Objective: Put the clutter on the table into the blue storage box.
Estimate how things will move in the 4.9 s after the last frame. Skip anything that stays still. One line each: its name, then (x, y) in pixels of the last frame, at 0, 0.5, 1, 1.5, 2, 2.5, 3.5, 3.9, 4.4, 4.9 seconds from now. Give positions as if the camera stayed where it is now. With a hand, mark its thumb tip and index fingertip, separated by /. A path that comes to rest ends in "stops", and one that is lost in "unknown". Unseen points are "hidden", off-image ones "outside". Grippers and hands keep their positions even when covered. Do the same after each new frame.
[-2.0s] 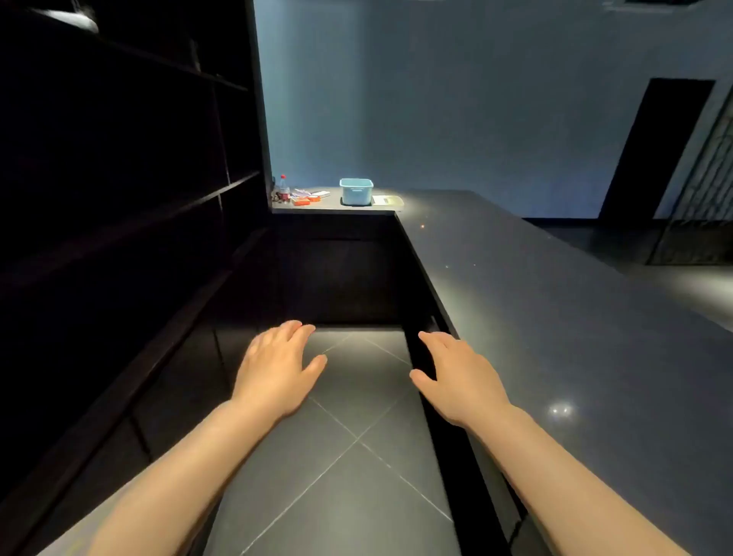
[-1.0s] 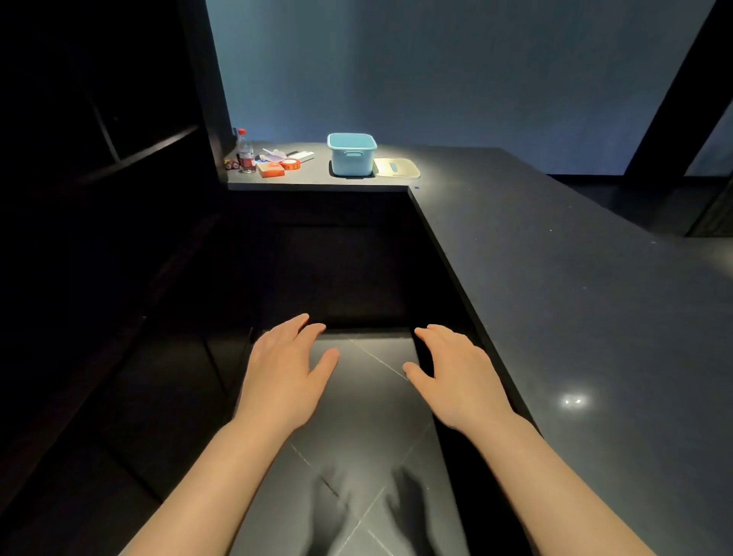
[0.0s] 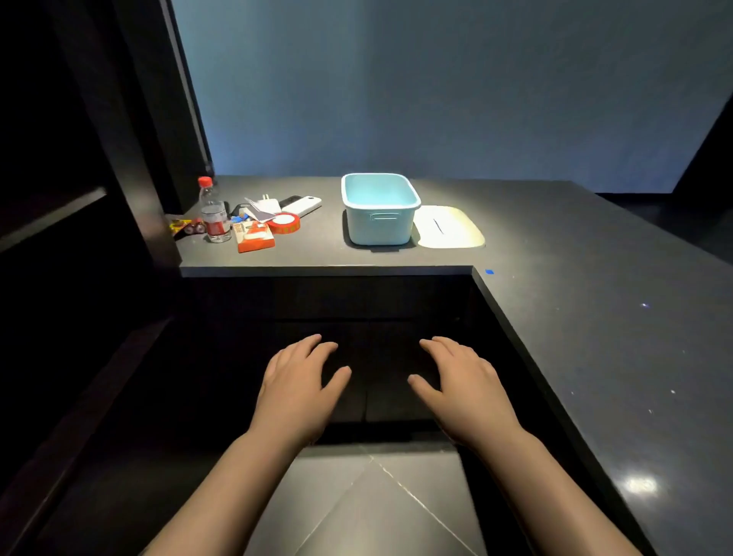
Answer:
orange and white WiFi box: (253, 236) (253, 236) (253, 236) (253, 236) (255, 234) (263, 203) (375, 216) (382, 216) (384, 222) (384, 222)
red ribbon roll: (284, 222) (284, 222) (284, 222) (284, 222) (280, 221) (296, 184) (406, 173) (399, 182) (391, 181) (380, 209)
left hand: (346, 362)/(335, 335) (307, 265)/(298, 253) (288, 228)/(279, 222) (269, 227)/(250, 221) (276, 235)/(245, 224) (282, 208)/(255, 192) (388, 217)/(368, 207) (383, 227)/(380, 204) (358, 187)/(354, 173) (348, 187)/(347, 175)
right hand: (411, 370)/(421, 331) (345, 270)/(350, 250) (314, 235)/(316, 222) (284, 228)/(288, 207) (271, 232)/(281, 214) (286, 195)/(299, 170) (392, 181)/(411, 154) (386, 189)/(403, 163) (379, 188)/(392, 163) (374, 221)/(374, 198)

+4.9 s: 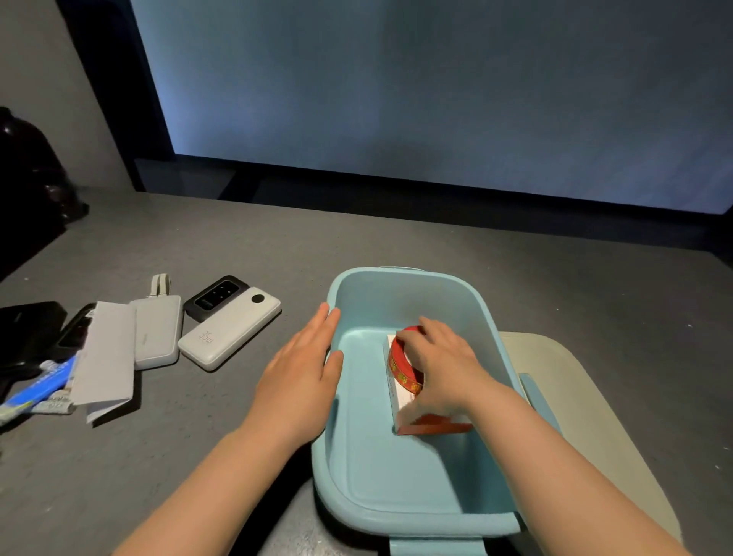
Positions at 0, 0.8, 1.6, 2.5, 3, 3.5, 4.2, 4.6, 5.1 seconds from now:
red ribbon roll: (409, 360) (406, 349) (430, 345) stops
white power bank with round black display: (230, 328) (230, 328) (219, 331) (234, 330) (242, 337) (248, 340) (386, 341) (364, 401) (373, 402)
white power bank with loop cable: (155, 330) (155, 330) (152, 322) (174, 328) (179, 335) (172, 328) (257, 320) (298, 319) (304, 326)
left hand: (338, 346)/(337, 300) (319, 355)/(318, 311) (145, 332)/(139, 297) (181, 336)/(163, 295) (184, 341)/(149, 307) (177, 334)/(154, 312) (278, 333)/(251, 282) (329, 332)/(297, 274) (335, 337)/(301, 277)
right hand: (397, 425)/(398, 331) (371, 390)/(379, 316) (190, 313)/(214, 287) (209, 325)/(258, 289) (212, 344)/(257, 293) (226, 337)/(275, 313) (359, 336)/(406, 296) (336, 383)/(359, 372) (340, 399)/(383, 357)

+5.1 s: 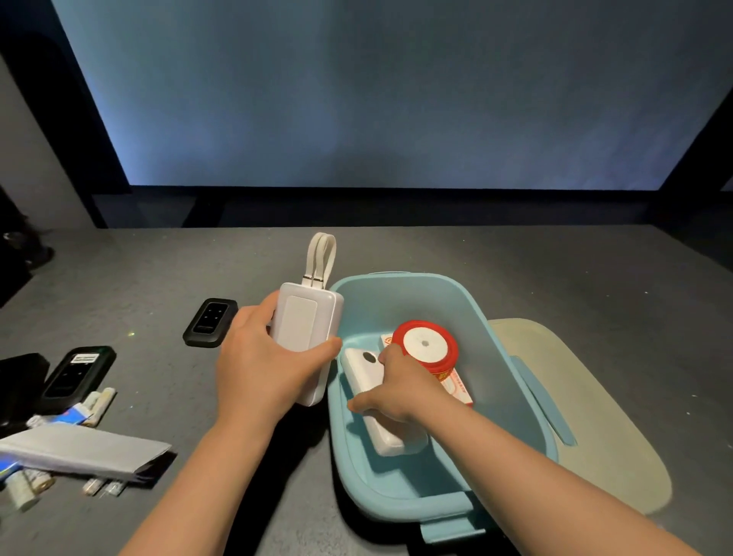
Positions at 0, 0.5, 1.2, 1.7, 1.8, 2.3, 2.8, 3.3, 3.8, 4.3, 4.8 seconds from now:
white power bank with round black display: (381, 401) (364, 389) (366, 400) (367, 366) (367, 365) (371, 389) stops
white power bank with loop cable: (305, 338) (291, 336) (313, 331) (326, 329) (328, 330) (383, 303) (365, 303) (383, 315) (369, 359) (367, 339) (369, 339)
left hand: (340, 343)/(298, 291) (329, 338)/(287, 287) (351, 340)/(312, 288) (362, 335)/(322, 278) (363, 335)/(321, 278) (413, 321)/(383, 262) (362, 314)/(358, 293) (346, 288)/(340, 272) (342, 344)/(330, 306) stops
right hand: (348, 404)/(382, 359) (342, 390)/(368, 351) (377, 452)/(365, 386) (375, 406)/(371, 360) (374, 404)/(372, 360) (379, 291)/(373, 285) (416, 288)/(479, 233) (379, 354)/(399, 313) (382, 330)/(377, 319) (352, 357)/(358, 314) (405, 404)/(396, 326)

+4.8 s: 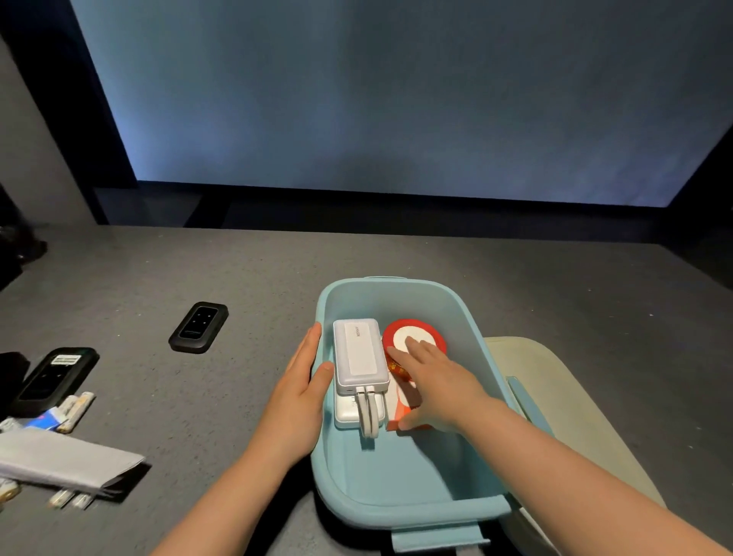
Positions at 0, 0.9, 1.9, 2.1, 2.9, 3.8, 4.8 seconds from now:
folded white paper: (66, 461) (8, 474) (150, 385) (138, 392) (442, 345) (449, 363) (457, 379)
white AA battery: (82, 500) (82, 500) (122, 476) (125, 473) (282, 354) (385, 338) (405, 339)
white AA battery: (61, 498) (61, 498) (116, 475) (115, 474) (266, 365) (365, 346) (368, 323)
left hand: (327, 360)/(321, 319) outside (131, 479)/(116, 466) (131, 475)/(126, 461) (290, 365)/(294, 348) (395, 344)/(397, 331) (390, 318)/(396, 310)
right hand: (394, 422)/(389, 339) (32, 502)/(50, 438) (192, 405)/(196, 412) (183, 413)/(187, 419) (458, 360)/(459, 348) (453, 359)/(454, 355) (407, 325)/(403, 327)

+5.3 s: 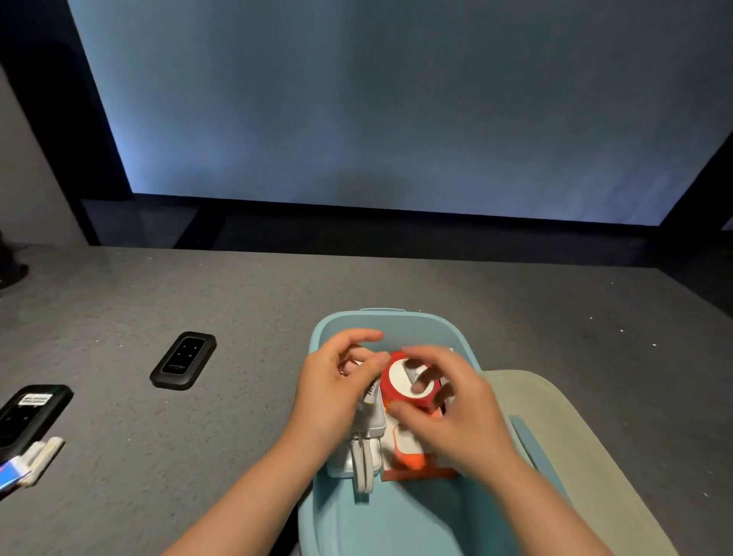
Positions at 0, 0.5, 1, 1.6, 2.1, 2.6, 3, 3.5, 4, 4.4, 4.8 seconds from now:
white AA battery: (369, 390) (385, 404) (420, 365) stops
white AA battery: (31, 455) (31, 455) (31, 455) (31, 455) (31, 455) (31, 455) (31, 455) (78, 494) (125, 534) (136, 533) (203, 437)
white AA battery: (42, 461) (42, 461) (42, 461) (42, 461) (42, 461) (42, 461) (42, 461) (44, 458) (129, 536) (163, 541) (245, 445)
left hand: (386, 358)/(385, 339) (401, 373)/(380, 345) (353, 398)/(345, 354) (351, 401)/(349, 361) (351, 403)/(348, 363) (185, 463)/(198, 440) outside outside outside/(110, 482) (134, 551)/(127, 499) (211, 456)/(189, 421)
right hand: (393, 410)/(398, 356) (378, 424)/(387, 375) (416, 381)/(406, 344) (416, 377)/(415, 353) (415, 385)/(417, 362) (257, 477)/(245, 430) (54, 503)/(49, 463) (4, 491)/(30, 444) outside/(102, 508) outside/(143, 515) (215, 489)/(234, 418)

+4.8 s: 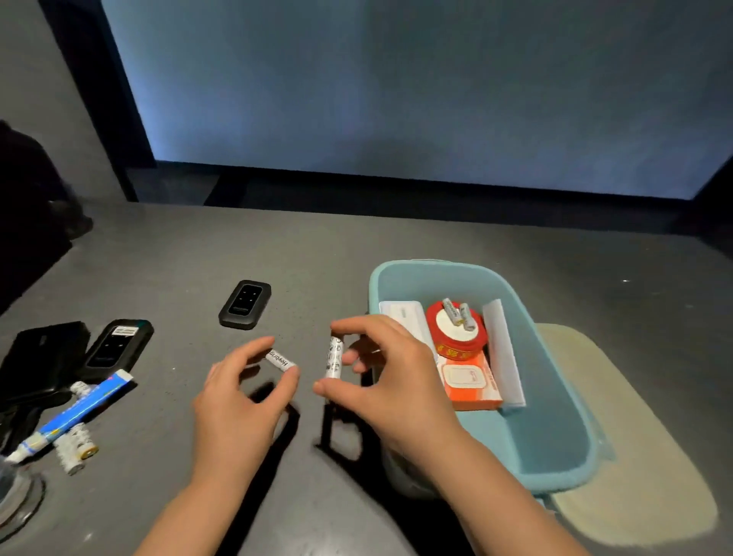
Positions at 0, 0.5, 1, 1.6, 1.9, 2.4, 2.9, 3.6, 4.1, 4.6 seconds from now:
white AA battery: (281, 361) (449, 307) (440, 310) (438, 312) (439, 307) (436, 311) (436, 311) (436, 311) (436, 311) hidden
white AA battery: (334, 358) (467, 312) (452, 311) (450, 312) (450, 308) (445, 311) (445, 311) (445, 311) (445, 311) hidden
black pocket router with white label: (116, 349) (116, 349) (116, 349) (116, 349) (116, 349) (116, 349) (123, 342) (197, 335) (208, 347) (320, 287)
black pocket router: (245, 304) (245, 304) (245, 304) (245, 304) (245, 304) (245, 304) (242, 299) (265, 307) (262, 307) (408, 294)
left hand: (295, 373)/(279, 341) (462, 319)/(459, 292) (449, 322)/(443, 298) (449, 327)/(445, 297) (447, 321)/(446, 295) (284, 350)/(289, 338) (93, 350)/(87, 326) (196, 339)/(173, 312) (217, 356)/(196, 327) (343, 302)/(315, 261)
right hand: (314, 390)/(327, 333) (462, 327)/(461, 294) (453, 326)/(451, 297) (457, 327)/(455, 297) (458, 326)/(453, 293) (332, 347)/(316, 323) (211, 318)/(215, 286) (242, 322)/(265, 296) (249, 318)/(275, 301) (399, 305)/(420, 281)

